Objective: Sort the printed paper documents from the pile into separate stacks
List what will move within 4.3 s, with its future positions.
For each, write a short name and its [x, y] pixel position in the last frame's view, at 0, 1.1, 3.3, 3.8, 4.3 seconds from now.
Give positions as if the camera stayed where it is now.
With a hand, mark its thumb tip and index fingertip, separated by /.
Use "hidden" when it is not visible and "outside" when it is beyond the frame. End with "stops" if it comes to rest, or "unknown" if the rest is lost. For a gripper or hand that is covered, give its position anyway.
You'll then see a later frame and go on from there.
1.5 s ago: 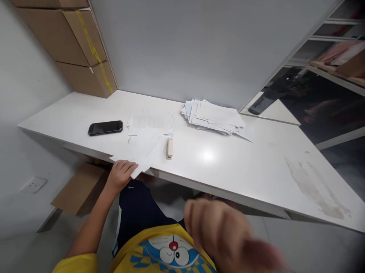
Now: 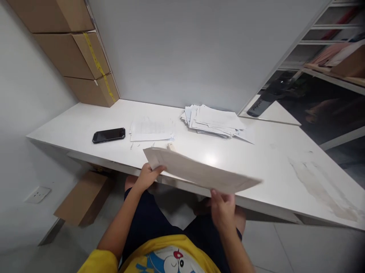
white paper sheets: [200, 171] [189, 167] hidden [216, 121] [216, 121]
left hand: [164, 166]/[163, 165] [161, 162]/[167, 157] [175, 150]/[171, 138] [159, 144]/[155, 133] [153, 136]/[145, 126]
right hand: [209, 186]/[212, 172] [204, 168]/[204, 164] unknown

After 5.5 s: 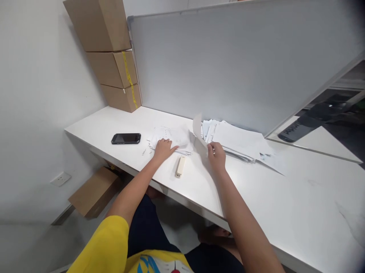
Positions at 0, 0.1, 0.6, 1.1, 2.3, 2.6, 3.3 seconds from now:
sheets with printed table: [198, 133] [196, 135] [186, 145] [158, 128] [190, 139] [190, 143] [191, 143]
left hand: [176, 145]/[172, 145] [174, 145]/[173, 147] [180, 152]/[183, 153] [151, 133]/[154, 132] [172, 137]/[168, 132] [175, 139]/[172, 135] [175, 139]/[173, 137]
right hand: [209, 146]/[206, 147] [207, 146]/[204, 147] [196, 149]/[194, 149] [212, 144]/[209, 140] [209, 143]/[210, 141] [204, 144]/[212, 137] [208, 142]/[211, 141]

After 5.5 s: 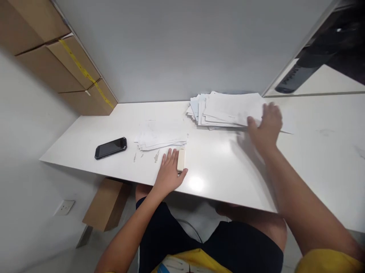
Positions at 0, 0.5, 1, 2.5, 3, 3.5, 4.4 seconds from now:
sheets with printed heading: [161, 133] [161, 133] [164, 137] [179, 123] [177, 127] [188, 128] [199, 112]
left hand: [186, 169]/[179, 150] [172, 158]/[168, 145] [160, 153]/[163, 150] [161, 150]/[154, 136] unknown

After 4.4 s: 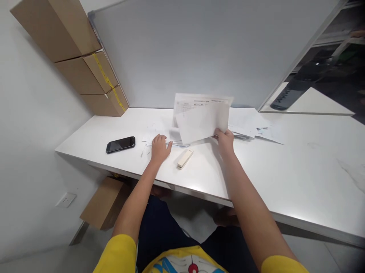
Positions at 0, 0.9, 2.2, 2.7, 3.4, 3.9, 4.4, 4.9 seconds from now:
sheets with printed heading: [202, 118] [183, 132] [184, 134] [192, 137] [215, 165] [217, 177] [214, 177] [211, 178]
left hand: [171, 142]/[168, 137] [170, 140]/[169, 138] [167, 139]/[164, 137] [174, 143]/[172, 140] [186, 160]/[190, 148] [189, 166]/[193, 150] [189, 168]/[190, 149] [188, 172]/[189, 150]
right hand: [214, 130]/[215, 131] [203, 132]/[202, 129] [206, 135]/[205, 133] [207, 132]/[205, 130] [238, 162]/[234, 154] [240, 169]/[236, 163] [238, 170]/[233, 164] [233, 168]/[228, 160]

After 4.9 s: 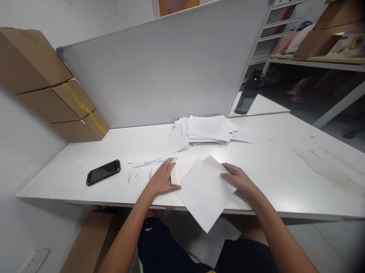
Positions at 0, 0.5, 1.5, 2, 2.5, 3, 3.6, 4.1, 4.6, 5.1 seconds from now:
sheets with printed heading: [205, 192] [209, 196] [204, 183] [205, 173] [212, 128] stops
sheets with printed rows: [159, 145] [159, 145] [159, 145] [159, 145] [159, 145] [170, 148] [178, 149] [187, 149] [189, 151] [192, 156]
left hand: [182, 190]/[178, 166] [183, 187]/[176, 170] [182, 185]/[181, 168] [182, 183]/[181, 168] [160, 163]/[153, 156] [158, 166]/[164, 160] [160, 168]/[167, 161] [164, 162]/[162, 154] [165, 161]/[166, 156] [163, 161]/[166, 157]
right hand: [223, 176]/[216, 169] [222, 175]/[216, 168] [219, 172]/[214, 166] [231, 170]/[230, 164] [232, 129]/[235, 123] [193, 148]/[193, 143] [191, 149]/[190, 145] [204, 148]/[202, 144] [203, 146]/[206, 148] [203, 143]/[207, 147]

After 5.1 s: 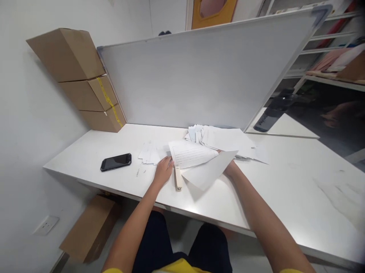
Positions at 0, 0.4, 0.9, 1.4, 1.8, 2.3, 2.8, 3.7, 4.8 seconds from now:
sheets with printed rows: [201, 162] [200, 163] [200, 161] [200, 162] [194, 161] [193, 148] [191, 157] [195, 152] [195, 150]
right hand: [214, 152]/[217, 156] [215, 154]/[218, 156] [213, 154]/[216, 157] [212, 155]/[215, 157] [211, 154]/[211, 153] [212, 148]/[212, 148] [206, 152]/[210, 147] [211, 152]/[212, 146] [213, 151]/[214, 151]

